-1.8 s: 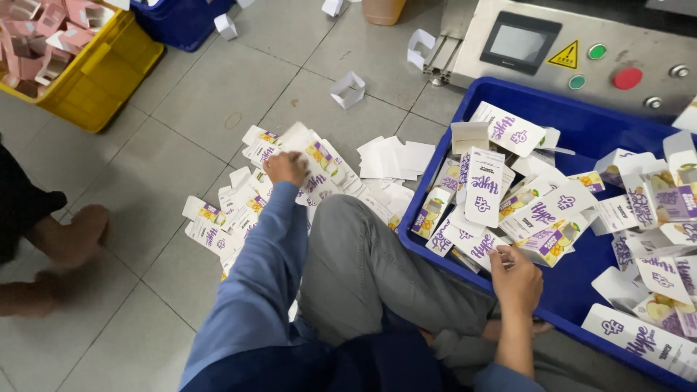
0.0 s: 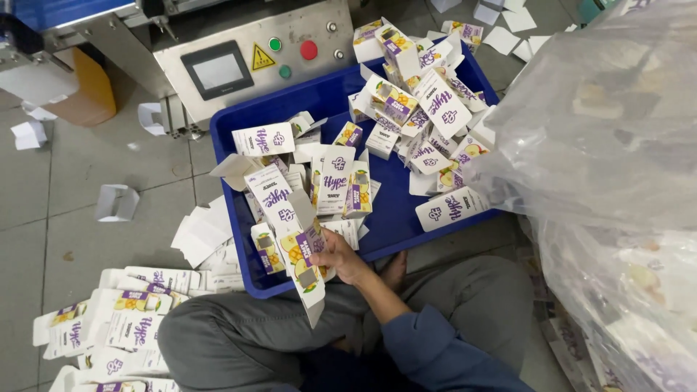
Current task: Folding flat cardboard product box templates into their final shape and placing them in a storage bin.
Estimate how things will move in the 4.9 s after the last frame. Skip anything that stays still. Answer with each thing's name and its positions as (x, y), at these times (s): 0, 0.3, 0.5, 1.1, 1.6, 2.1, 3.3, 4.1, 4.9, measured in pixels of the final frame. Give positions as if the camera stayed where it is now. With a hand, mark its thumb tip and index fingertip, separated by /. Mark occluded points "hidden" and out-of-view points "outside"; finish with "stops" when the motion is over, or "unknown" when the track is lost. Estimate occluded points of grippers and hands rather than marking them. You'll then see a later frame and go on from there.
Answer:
white and purple Hype carton: (302, 256) (298, 256) (300, 254) (309, 251) (303, 261) (299, 270) (305, 270) (306, 279) (245, 258)
right hand: (306, 261)/(303, 239) (304, 260)/(301, 239) (305, 261)/(302, 240) (320, 251)/(308, 227) (329, 244)/(311, 243) (313, 245)/(308, 224) (316, 244)/(314, 234) (306, 258)/(296, 241) (334, 220)/(341, 190)

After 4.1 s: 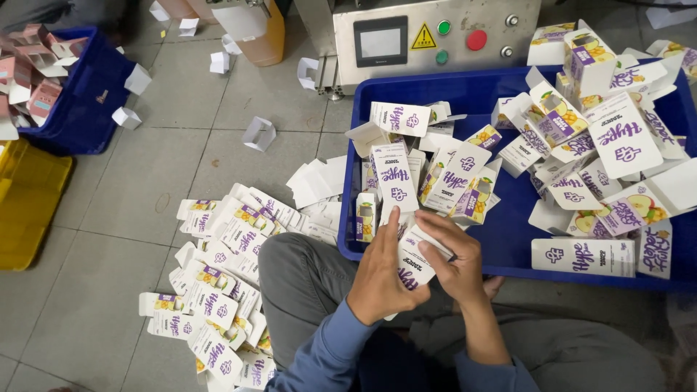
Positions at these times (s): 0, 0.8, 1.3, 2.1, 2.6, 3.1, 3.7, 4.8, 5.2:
white and purple Hype carton: (415, 259) (357, 218) (353, 203) stops
white and purple Hype carton: (242, 228) (242, 228) (242, 228) (239, 213) (253, 161) (408, 254) (385, 219) (404, 280) (405, 265)
left hand: (425, 283)/(395, 203) (357, 206)/(322, 181) (307, 188)/(287, 171) (252, 228)/(227, 213) (252, 176)/(243, 154) (394, 253)/(386, 222) (389, 240)/(382, 235) (410, 266)/(396, 238) (422, 293)/(372, 215)
right hand: (419, 240)/(415, 221) (455, 214)/(473, 187) (430, 222)/(433, 220) (428, 221)/(427, 214) (416, 226)/(418, 211) (423, 265)/(404, 229) (384, 258)/(416, 198) (419, 249)/(425, 248) (420, 244)/(425, 230)

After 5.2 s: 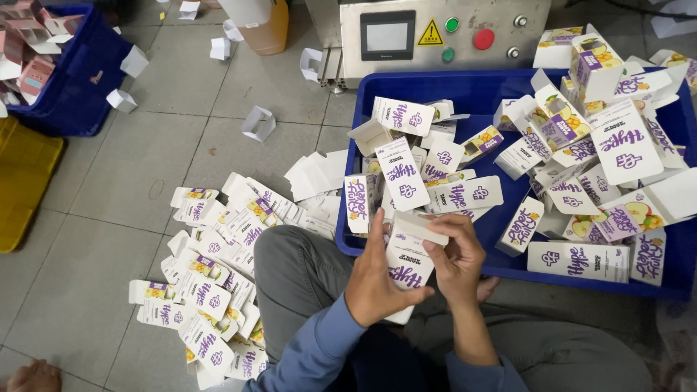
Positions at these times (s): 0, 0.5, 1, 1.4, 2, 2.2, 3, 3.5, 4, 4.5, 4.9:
white and purple Hype carton: (409, 265) (413, 260) (411, 262) (409, 265) (399, 261) (373, 245) (431, 123) (430, 142) stops
white carton with purple lettering: (523, 224) (523, 224) (523, 224) (523, 224) (523, 224) (523, 224) (520, 212) (508, 203) (513, 197) stops
left hand: (425, 294)/(378, 213) (418, 290)/(380, 215) (414, 293)/(369, 216) (414, 296)/(368, 217) (420, 285)/(365, 205) (392, 245)/(357, 199) (410, 94)/(385, 110) (236, 275)/(215, 253) (236, 249)/(224, 234) (266, 224)/(227, 216) (240, 207)/(231, 207)
right hand: (425, 244)/(431, 231) (437, 235)/(434, 223) (420, 253)/(422, 231) (418, 255)/(419, 239) (420, 235)/(422, 212) (490, 217)/(516, 202) (505, 226)/(540, 207) (493, 219)/(530, 201) (432, 246)/(432, 250) (435, 240)/(435, 241) (427, 238)/(428, 241)

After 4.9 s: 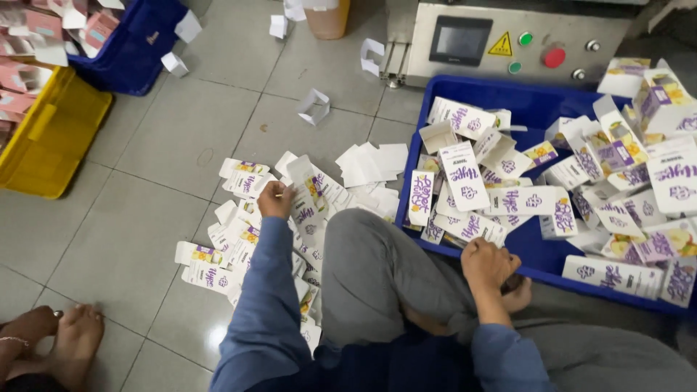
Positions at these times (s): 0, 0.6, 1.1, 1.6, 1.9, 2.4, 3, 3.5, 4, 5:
white and purple Hype carton: (308, 185) (491, 189) (497, 206) (505, 237) (500, 257) (495, 258) (496, 244) (490, 244) (484, 243) (561, 209)
left hand: (293, 190)/(285, 189) (477, 187)/(458, 180) (512, 210)/(492, 194) (522, 239)/(502, 182) (523, 252)/(517, 225) (530, 250)/(516, 209) (520, 271)/(522, 206) (521, 271)/(522, 207) (523, 269)/(512, 202) (481, 234)/(465, 190)
right hand: (475, 243)/(475, 246) (468, 241)/(559, 185) (502, 230)/(519, 230) (551, 234)/(555, 201) (542, 239)/(537, 235) (534, 240)/(557, 232) (547, 235)/(549, 219) (546, 237)/(546, 217) (524, 247)/(542, 217) (606, 214)/(600, 208)

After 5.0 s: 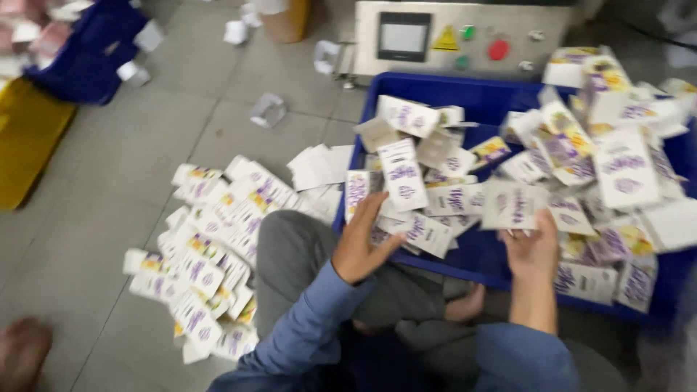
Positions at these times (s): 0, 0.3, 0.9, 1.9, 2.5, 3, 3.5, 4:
white and purple Hype carton: (514, 206) (452, 204) stops
white and purple Hype carton: hidden (229, 209) (241, 197) (420, 213) (422, 227) (425, 229) (427, 253) (425, 262)
left hand: (402, 237)/(383, 191) (285, 189)/(271, 173) (261, 213)/(221, 207) (413, 236)/(418, 216) (433, 235)/(413, 214) (423, 229)/(406, 194) (424, 238)/(423, 227) (424, 238)/(420, 219)
right hand: (539, 210)/(536, 204) (501, 210)/(478, 204) (459, 216)/(453, 206) (433, 237)/(457, 203) (417, 248)/(426, 235) (427, 240)/(449, 205) (429, 250)/(443, 237) (436, 245)/(455, 233)

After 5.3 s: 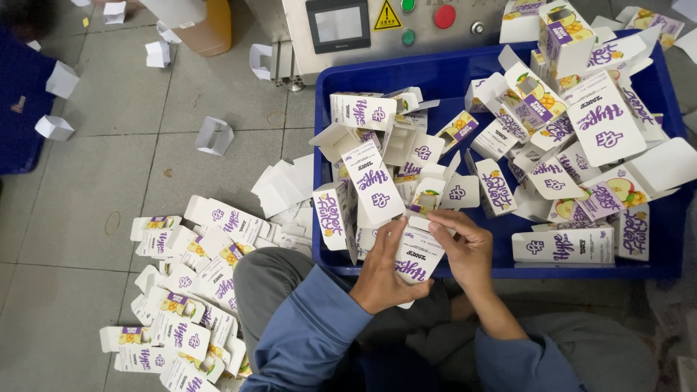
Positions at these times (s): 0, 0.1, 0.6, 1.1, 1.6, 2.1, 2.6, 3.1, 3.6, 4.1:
white and purple Hype carton: (416, 257) (415, 255) (419, 255) (420, 259) (421, 256) (405, 242) (498, 166) (459, 137) stops
left hand: (429, 280)/(404, 212) (428, 279)/(403, 211) (430, 282)/(400, 206) (429, 284)/(398, 207) (432, 282)/(405, 206) (429, 266)/(384, 195) (350, 219)/(350, 189) (239, 220)/(223, 205) (230, 245)/(190, 251) (195, 231)/(187, 226)
right hand: (430, 226)/(429, 218) (431, 226)/(428, 218) (422, 242)/(422, 216) (421, 241)/(420, 223) (420, 241)/(413, 221) (420, 233)/(424, 212) (532, 193)/(517, 198) (488, 199)/(481, 192) (467, 203)/(462, 197) (470, 203)/(466, 196)

